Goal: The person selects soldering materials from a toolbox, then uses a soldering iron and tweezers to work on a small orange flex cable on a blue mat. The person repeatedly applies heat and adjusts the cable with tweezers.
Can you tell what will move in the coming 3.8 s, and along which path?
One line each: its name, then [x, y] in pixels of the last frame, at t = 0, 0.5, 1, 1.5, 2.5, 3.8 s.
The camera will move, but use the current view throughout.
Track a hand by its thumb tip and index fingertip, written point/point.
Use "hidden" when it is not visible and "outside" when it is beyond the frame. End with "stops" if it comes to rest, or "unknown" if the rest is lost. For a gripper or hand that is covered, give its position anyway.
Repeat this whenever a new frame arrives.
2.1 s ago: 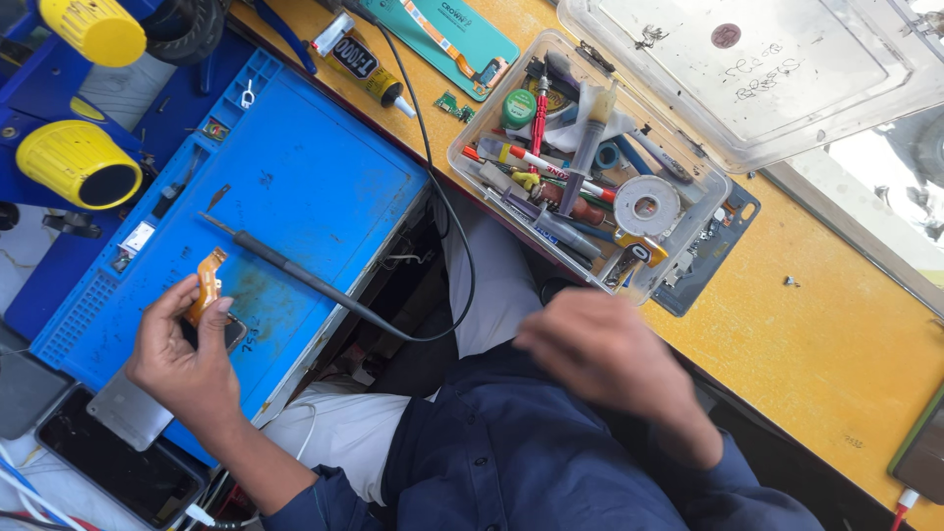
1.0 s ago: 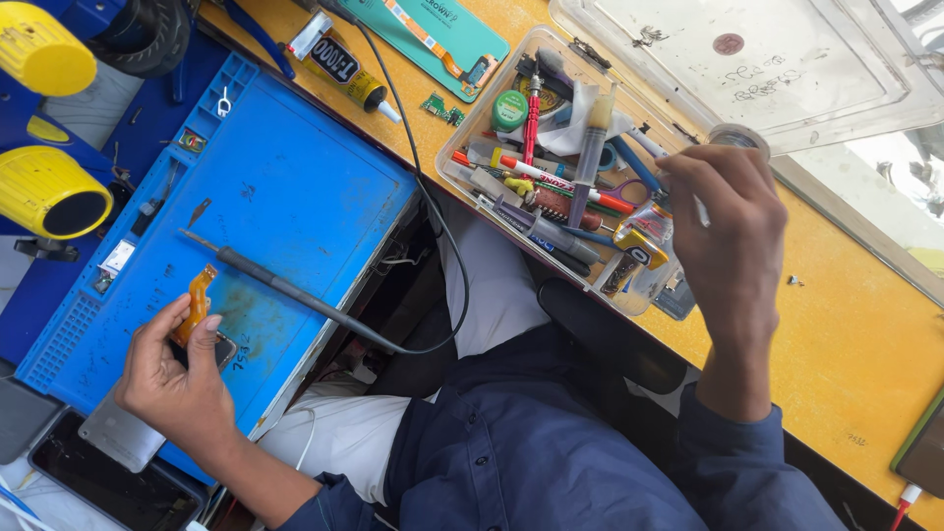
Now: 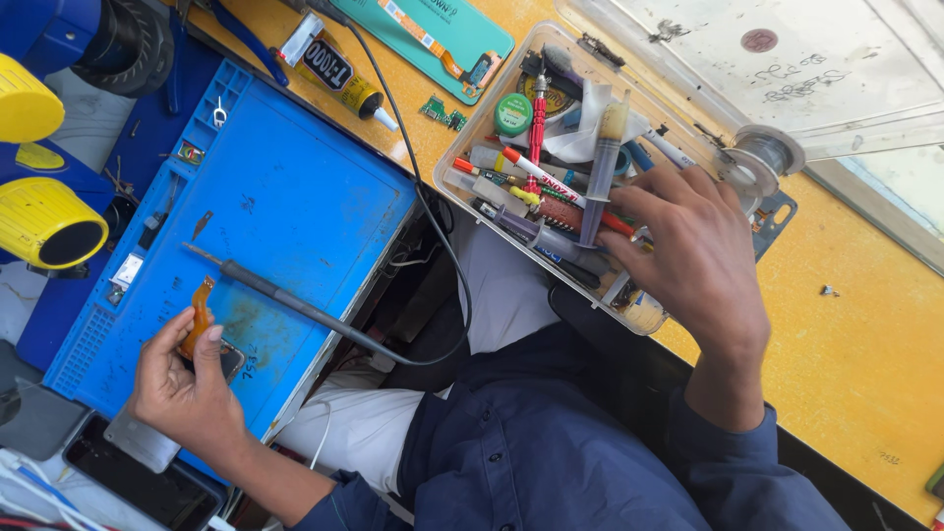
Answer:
red and white marker: [566, 192] [567, 195] [573, 201] [676, 117] [594, 279] [592, 270]
large syringe of amber flux: [603, 173] [603, 173] [599, 166] [554, 31] [543, 35] [543, 35]
white paper scrap: [583, 130] [583, 130] [583, 130] [583, 130] [595, 220] [657, 183]
right hand: [606, 242]/[612, 199] [581, 246]/[617, 228] [604, 246]/[613, 229] [688, 155]/[702, 153] [637, 232]/[638, 221] [700, 170]/[691, 153]

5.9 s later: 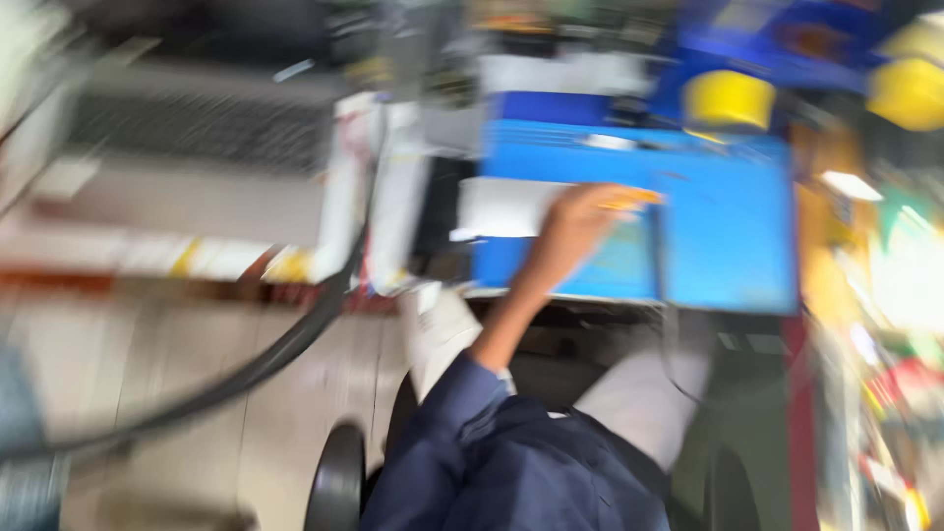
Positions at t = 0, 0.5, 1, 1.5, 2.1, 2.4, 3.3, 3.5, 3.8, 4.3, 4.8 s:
orange flex cable: [625, 199] [584, 203] [529, 171] [509, 165] [494, 162] [492, 161] [508, 163] [509, 166] [509, 168] [516, 170] [509, 165]
silver phone display panel: [519, 208] [485, 212] [451, 205] [434, 206] [421, 206] [421, 209] [437, 209] [439, 208] [440, 207] [444, 207] [435, 206]
red and white marker: [885, 485] [885, 485] [885, 485] [885, 485] outside outside outside outside outside outside outside
red metal precision screwdriver: [898, 380] [898, 380] [898, 380] [898, 380] [928, 396] outside stops
green craft knife: [881, 425] [881, 425] [881, 425] [881, 425] outside outside outside [917, 448] [826, 422] stops
brown-handled screwdriver: [863, 441] [863, 441] [863, 441] [863, 441] [927, 461] outside outside outside outside [839, 413] [839, 413]
syringe with purple plunger: [837, 438] [837, 438] [837, 438] [837, 438] [913, 474] outside outside outside outside outside [938, 454]
left hand: [631, 209]/[644, 189] [577, 220]/[579, 196] [524, 185]/[523, 175] [505, 182]/[498, 170] [489, 178]/[486, 170] [491, 175]/[483, 168] [509, 178]/[499, 168] [510, 181]/[500, 169] [511, 185]/[499, 170] [517, 186]/[505, 170] [509, 183]/[497, 172]

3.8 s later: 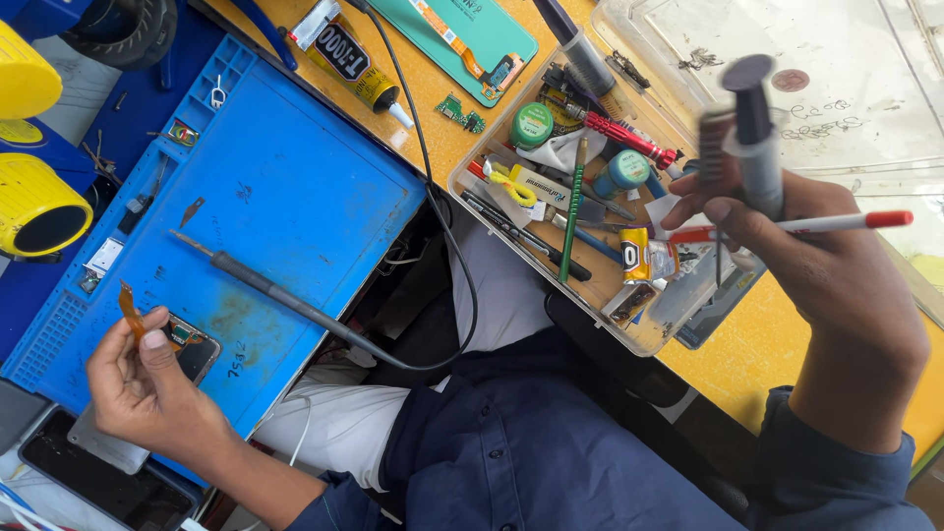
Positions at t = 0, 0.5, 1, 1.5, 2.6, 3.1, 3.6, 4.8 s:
orange flex cable: [131, 313] [137, 309] [133, 305] [125, 302] [126, 290] [116, 268] [107, 250] [141, 248]
silver phone display panel: [121, 432] [123, 430] [123, 428] [126, 426] [113, 425] [143, 308] [143, 286] [176, 283]
curved metal tweezers: hidden hidden hidden hidden hidden hidden [937, 337] [848, 293]
red and white marker: [792, 227] [779, 229] [828, 240] [754, 192] [620, 205] [585, 185] stops
brown-handled screwdriver: [717, 155] [541, 240] stops
syringe with purple plunger: [757, 137] [643, 211] [606, 229] stops
left hand: [150, 327]/[134, 319] [154, 324]/[136, 314] [153, 322]/[139, 315] [148, 319]/[133, 307] [146, 312]/[116, 298] [119, 293]/[98, 278] [120, 256]/[108, 247] [158, 215]/[143, 201]
right hand: [714, 208]/[687, 193] [715, 194]/[678, 184] [764, 183]/[741, 178] [728, 227]/[738, 221] [649, 250]/[674, 213] [675, 282]/[689, 263] outside [842, 312]/[869, 286]

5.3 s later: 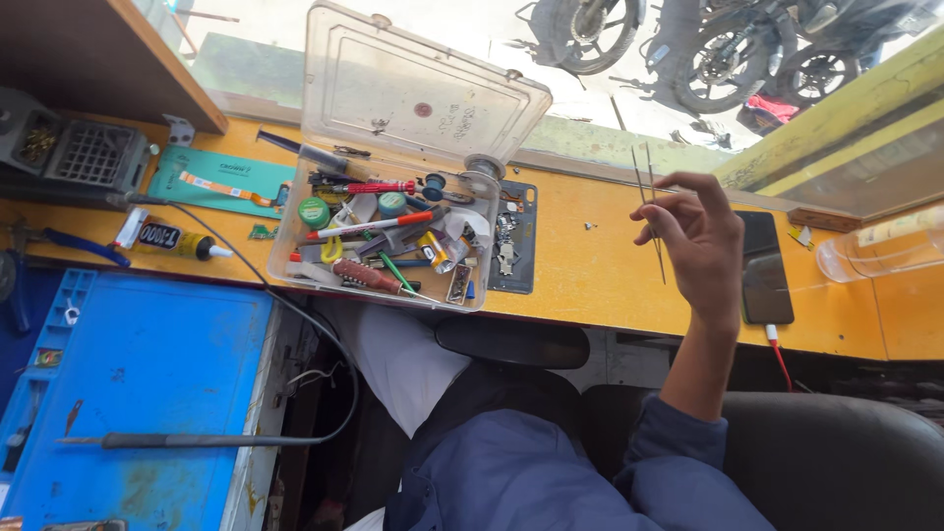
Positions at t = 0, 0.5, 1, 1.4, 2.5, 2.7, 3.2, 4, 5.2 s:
orange flex cable: [72, 497] [100, 468] [140, 415] [139, 416] [144, 411] [144, 409] [148, 402] [154, 398] [156, 395]
grey soldering iron: [171, 440] [171, 440] [171, 440] [171, 440] [192, 407] [202, 404] stops
curved metal tweezers: [651, 214] [537, 247] [282, 262] [198, 259] [256, 353] [240, 339] [196, 242] [193, 287] [229, 318]
left hand: [73, 454]/[50, 456] [132, 484]/[103, 489] [165, 424]/[136, 424] [167, 416]/[130, 419] [175, 414]/[136, 417] [175, 414]/[138, 419] [183, 407]/[147, 414] [187, 405]/[151, 412] [192, 400]/[158, 407]
right hand: [651, 211]/[660, 189] [567, 250]/[546, 245] [269, 265]/[252, 265] [172, 257]/[163, 261] [249, 395]/[248, 371] [226, 355]/[213, 346] [169, 269]/[174, 268] [188, 314]/[174, 305] [222, 327]/[202, 326]

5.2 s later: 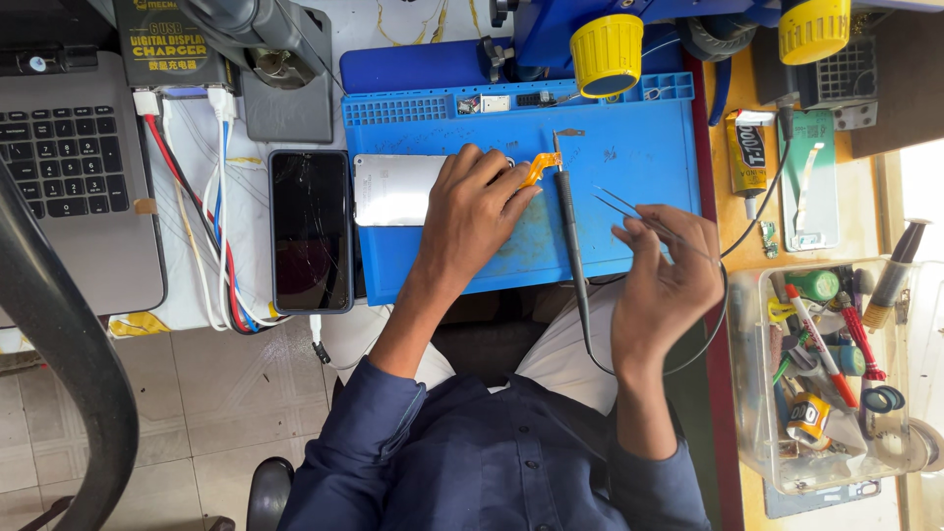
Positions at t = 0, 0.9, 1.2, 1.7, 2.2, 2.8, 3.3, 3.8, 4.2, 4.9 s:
orange flex cable: [540, 165] [498, 142] [434, 124] [437, 117] [454, 132] [500, 205] [506, 219] [508, 224] [506, 205] [507, 215]
silver phone display panel: [409, 190] [383, 188] [331, 198] [329, 190] [339, 190] [374, 173] [383, 167] stops
grey soldering iron: [569, 226] [611, 208] [674, 211] [679, 203] [602, 219] [578, 210] [574, 214] [574, 203] [572, 196] [581, 205]
curved metal tweezers: [658, 227] [644, 239] [712, 224] [745, 130] [626, 215] [616, 196] [617, 200] [621, 191] [615, 187] [610, 192]
left hand: [537, 195]/[530, 170] [499, 168]/[489, 141] [444, 147]/[428, 119] [440, 140]/[427, 120] [454, 152]/[446, 128] [483, 203]/[496, 188] [488, 217]/[507, 204] [491, 229]/[505, 211] [487, 208]/[500, 193] [488, 215]/[503, 202]
right hand: [644, 221]/[645, 205] [621, 240]/[632, 228] [689, 222]/[696, 222] [707, 214]/[735, 201] [629, 242]/[616, 210] [623, 201]/[603, 193] [622, 203]/[600, 196] [612, 196]/[603, 190] [602, 193]/[598, 183] [607, 201]/[591, 193]

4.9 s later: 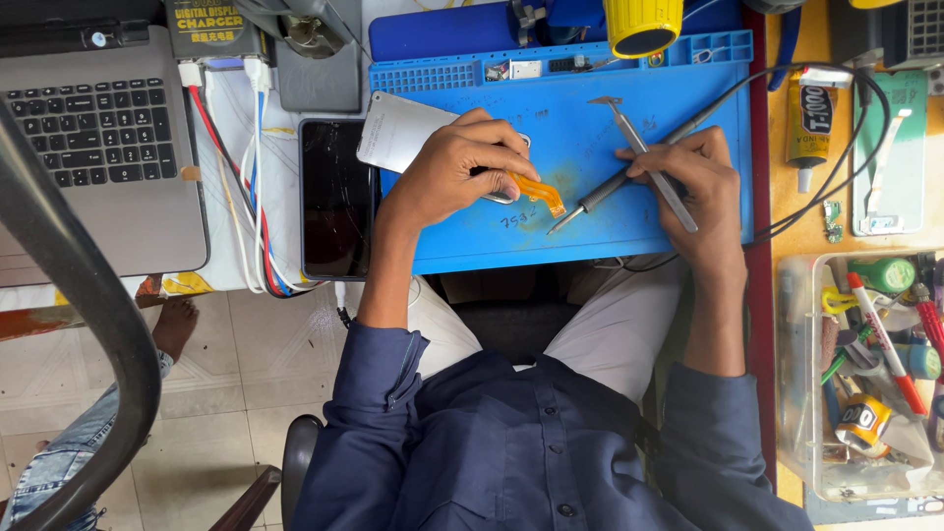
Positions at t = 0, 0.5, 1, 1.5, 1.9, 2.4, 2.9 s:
curved metal tweezers: [653, 167] [659, 168] [687, 158] [695, 156] [697, 154] [703, 152] [714, 151]
left hand: [521, 190]/[536, 176] [522, 195]/[541, 181] [524, 208]/[539, 186] [524, 215]/[538, 187] stops
right hand: [649, 177]/[631, 168] [637, 178]/[631, 169] [651, 163]/[664, 163] [658, 162]/[673, 162] [661, 161]/[675, 161] [667, 158]/[682, 157] [682, 158]/[699, 153]

